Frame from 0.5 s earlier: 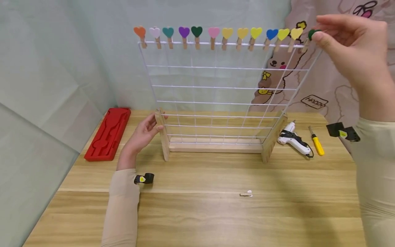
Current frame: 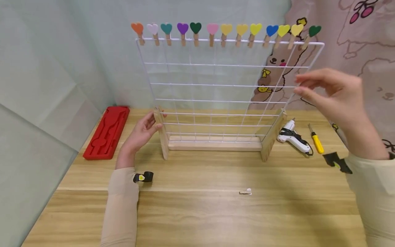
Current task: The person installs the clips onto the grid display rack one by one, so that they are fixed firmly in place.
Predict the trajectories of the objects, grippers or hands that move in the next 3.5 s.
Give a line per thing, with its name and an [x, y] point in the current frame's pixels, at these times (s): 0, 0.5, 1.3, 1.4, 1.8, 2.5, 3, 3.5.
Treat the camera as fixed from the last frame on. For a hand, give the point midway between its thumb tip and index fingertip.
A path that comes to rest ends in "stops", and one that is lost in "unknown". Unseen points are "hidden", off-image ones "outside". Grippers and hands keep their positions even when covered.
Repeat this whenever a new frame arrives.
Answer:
white heart wooden clip: [246, 192] [246, 192] [245, 191] [243, 188] [250, 166] [345, 43] [328, 36] hidden
right hand: [292, 86] [245, 178] [241, 190] [241, 188] [246, 166] [348, 37] [332, 21] unknown

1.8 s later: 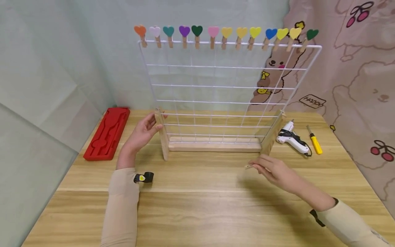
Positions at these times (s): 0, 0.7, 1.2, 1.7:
white heart wooden clip: [249, 166] [341, 46] [325, 39] hidden
right hand: [246, 166] [345, 41] [329, 25] unknown

